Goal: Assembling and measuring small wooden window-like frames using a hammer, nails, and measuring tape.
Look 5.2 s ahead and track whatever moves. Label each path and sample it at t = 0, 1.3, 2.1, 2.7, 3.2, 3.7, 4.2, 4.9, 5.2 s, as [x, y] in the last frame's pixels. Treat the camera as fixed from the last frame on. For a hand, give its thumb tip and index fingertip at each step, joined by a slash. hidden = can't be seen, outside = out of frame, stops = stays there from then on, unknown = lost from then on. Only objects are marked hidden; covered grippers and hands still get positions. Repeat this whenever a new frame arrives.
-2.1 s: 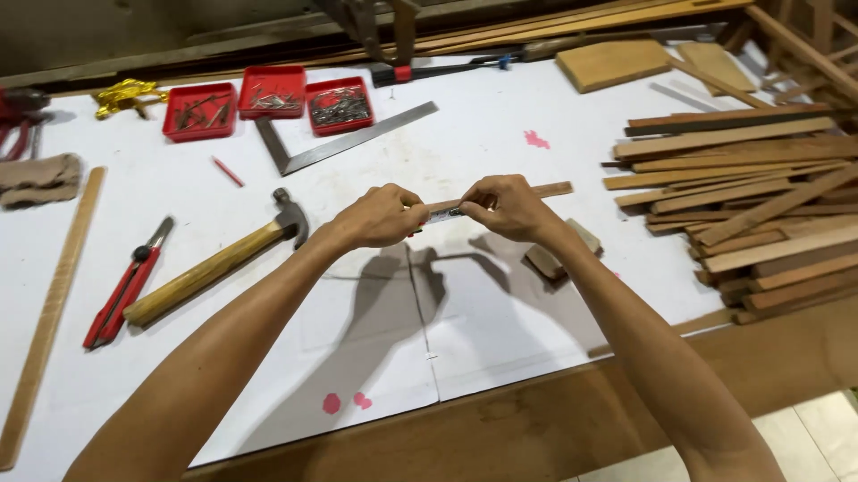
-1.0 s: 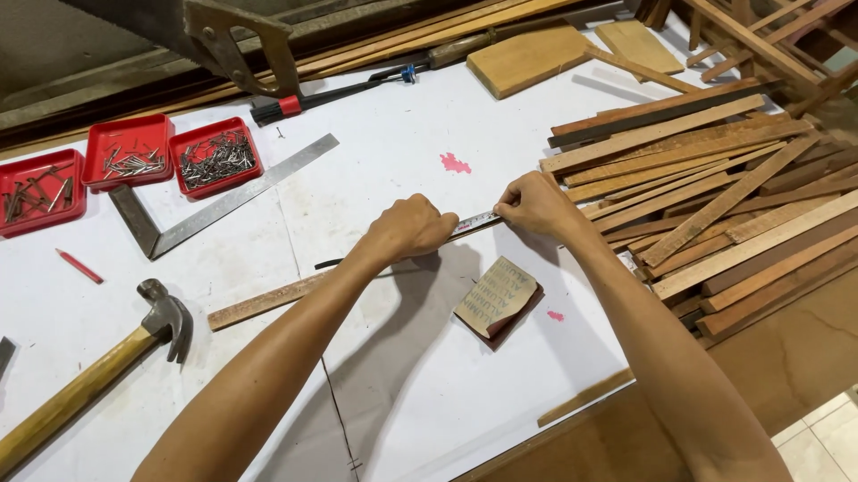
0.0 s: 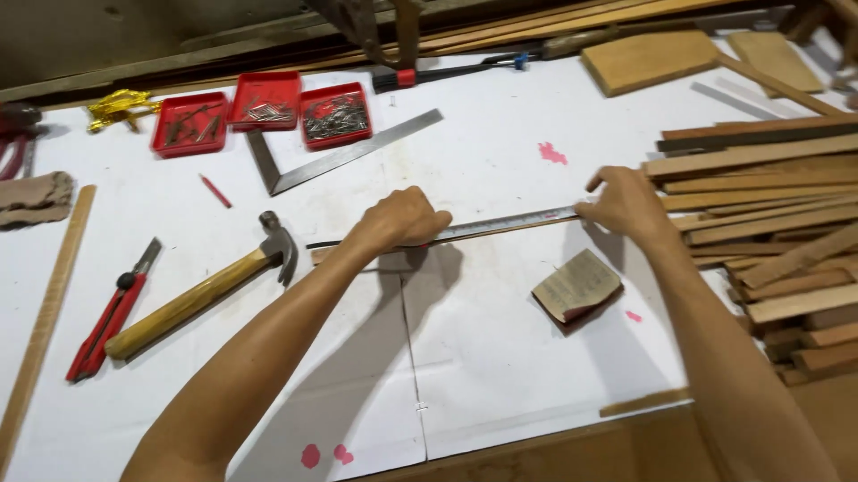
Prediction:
black and green tape measure: [416, 238] [341, 255] [313, 251] [317, 248] [327, 248] [294, 237] stops
left hand: [439, 224]/[421, 237] [354, 245]/[335, 257] [326, 240]/[309, 251] [334, 215]/[304, 234] [346, 251]/[321, 244] [273, 216]/[261, 215] [181, 191]/[178, 193] [186, 182]/[183, 163] [178, 173]/[191, 169]
right hand: [580, 211]/[594, 191] [469, 235]/[484, 232] [474, 229]/[486, 227] [473, 227]/[484, 226] [467, 230]/[475, 226] [374, 213]/[382, 212] [226, 177]/[235, 171] [222, 189]/[215, 172] [250, 191]/[226, 169]

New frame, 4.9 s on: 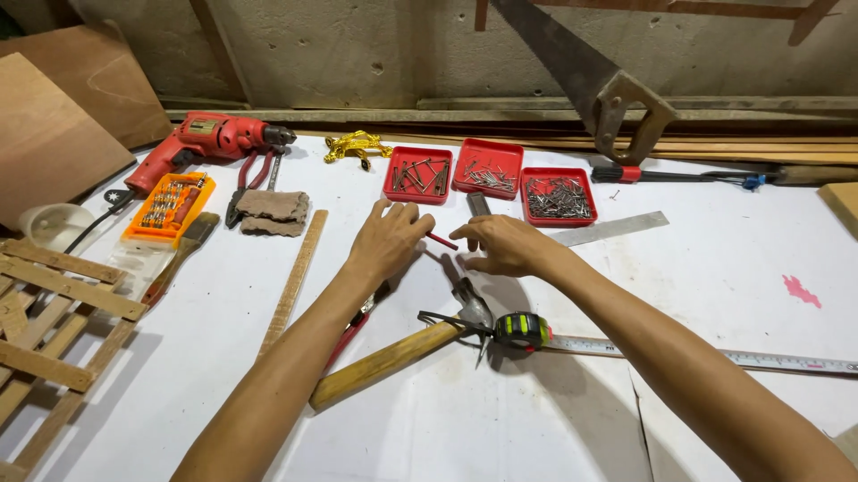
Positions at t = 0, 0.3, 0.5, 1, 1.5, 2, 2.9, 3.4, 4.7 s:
red pencil: [441, 241] [480, 253] [540, 275] [779, 355] [797, 371] [760, 360] [772, 367] [762, 353] [749, 425]
left hand: [422, 242]/[425, 224] [444, 243]/[456, 241] [510, 271]/[515, 266] [740, 366]/[733, 344] [693, 370]/[703, 361] [687, 367]/[689, 361] [687, 361]/[689, 365] [690, 361]/[691, 361] [537, 357]/[533, 330]
right hand: [462, 260]/[454, 240] [508, 277]/[491, 250] [559, 296]/[538, 272] [778, 370]/[763, 347] [774, 375]/[769, 363] [727, 354]/[736, 359] [729, 355]/[737, 358] [731, 360]/[738, 358] [597, 348]/[603, 344]

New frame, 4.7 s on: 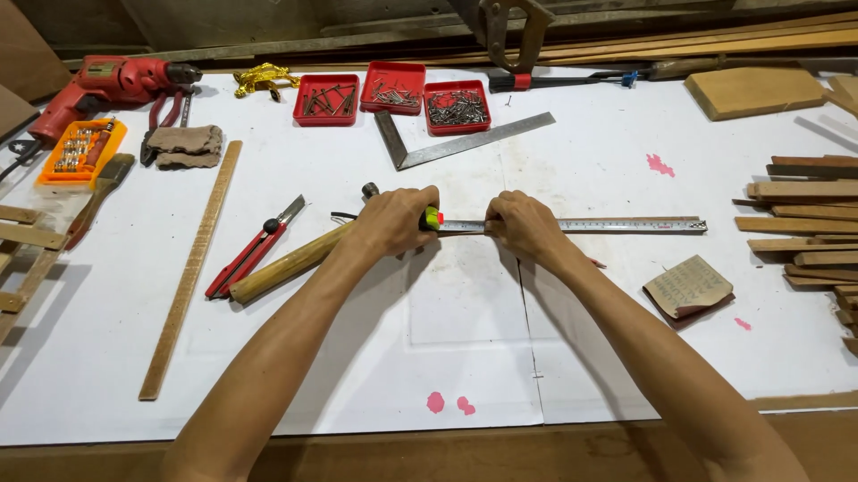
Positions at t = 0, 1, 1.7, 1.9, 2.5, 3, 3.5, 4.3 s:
black and green tape measure: [424, 218] [472, 192] [471, 213] [444, 209] [449, 220] [389, 202] [337, 158] [344, 162]
left hand: [431, 236]/[425, 213] [507, 201]/[493, 189] [500, 219]/[499, 206] [473, 214]/[472, 202] [477, 225]/[475, 205] [395, 213]/[401, 183] [343, 167]/[334, 143] [353, 168]/[343, 147]
right hand: [488, 230]/[493, 227] [555, 191]/[555, 192] [529, 208]/[536, 210] [534, 209]/[540, 211] [472, 234]/[465, 204] [398, 221]/[388, 189] [353, 166]/[325, 121] [364, 167]/[355, 131]

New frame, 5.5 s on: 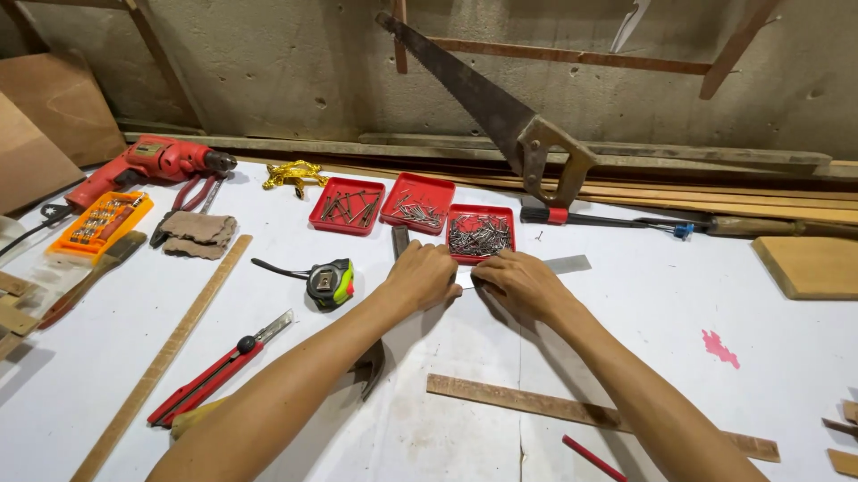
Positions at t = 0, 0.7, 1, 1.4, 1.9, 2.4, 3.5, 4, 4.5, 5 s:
red pencil: [593, 458] [593, 458] [593, 458] [603, 471] [635, 434] [637, 397] [632, 406] stops
metal try square: [465, 277] [490, 299] [533, 356] [575, 401] [567, 390] [573, 361] [583, 375] stops
left hand: [459, 294]/[442, 280] [479, 316]/[466, 295] [532, 384]/[515, 356] [585, 430]/[560, 419] [578, 412]/[554, 407] [585, 381]/[556, 383] [577, 462]/[580, 425] [583, 465]/[582, 426] stops
right hand: [484, 288]/[476, 273] [509, 311]/[502, 295] [563, 364]/[554, 349] [627, 479]/[635, 466] [641, 468]/[645, 463] [603, 395]/[611, 404] [601, 412]/[614, 423] stops

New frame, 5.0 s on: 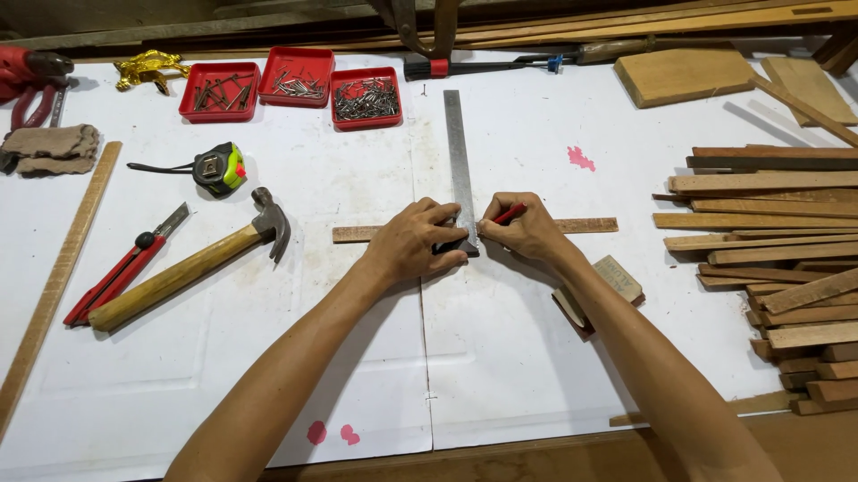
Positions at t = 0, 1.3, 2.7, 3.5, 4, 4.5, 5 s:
thin wooden strip: [476, 230] [476, 230] [468, 227] [394, 247] [335, 279] [341, 303] [337, 309]
red pencil: [507, 214] [501, 258] [490, 263] stops
metal try square: [463, 194] [464, 200] [460, 159] stops
left hand: [466, 264]/[465, 237] [468, 271]/[450, 245] [435, 232]/[423, 218] [386, 280]/[376, 260] [342, 291]/[323, 273] [346, 313]/[330, 296] [346, 292]/[325, 241]
right hand: [479, 225]/[492, 233] [494, 261]/[498, 256] [484, 205]/[472, 195] [419, 234]/[409, 212] [353, 260]/[332, 227] [345, 286]/[339, 253] [379, 270]/[375, 220]

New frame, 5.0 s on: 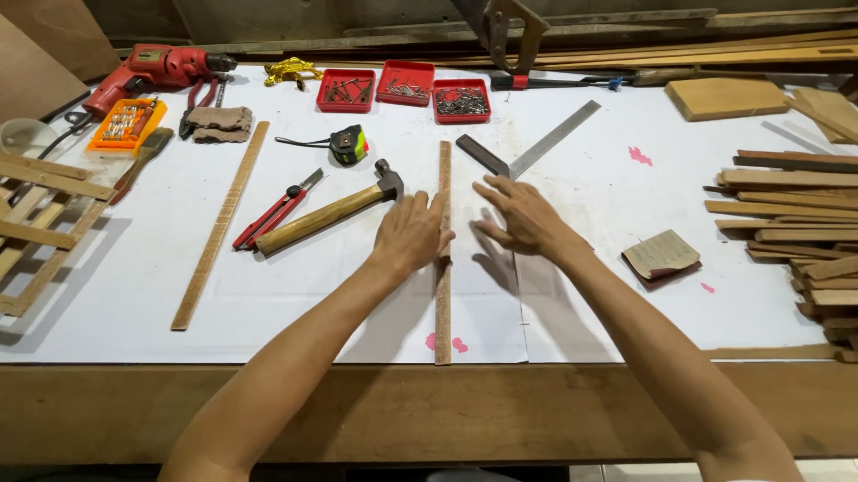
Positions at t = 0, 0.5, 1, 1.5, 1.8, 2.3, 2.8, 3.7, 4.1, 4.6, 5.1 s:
folded sandpaper: [661, 256] [661, 256] [669, 249] [671, 249] [698, 231] [543, 206] [423, 219] [426, 208] [428, 193] [429, 200] [427, 205]
left hand: [452, 237]/[439, 195] [593, 241]/[589, 216] [641, 261]/[624, 239] [645, 255]/[645, 237] [674, 279]/[718, 202] [534, 235]/[559, 212] [441, 246]/[444, 214] [448, 251]/[442, 205] [437, 213]/[442, 190] [442, 237]/[444, 196] [445, 247]/[441, 202]
right hand: [476, 225]/[474, 186] [639, 240]/[648, 194] [668, 272]/[686, 236] [686, 262]/[700, 237] [716, 233]/[711, 222] [553, 205]/[543, 198] [454, 249]/[451, 195] [444, 266]/[455, 180] [442, 272]/[456, 187] [443, 271]/[457, 185] [442, 275]/[455, 192]

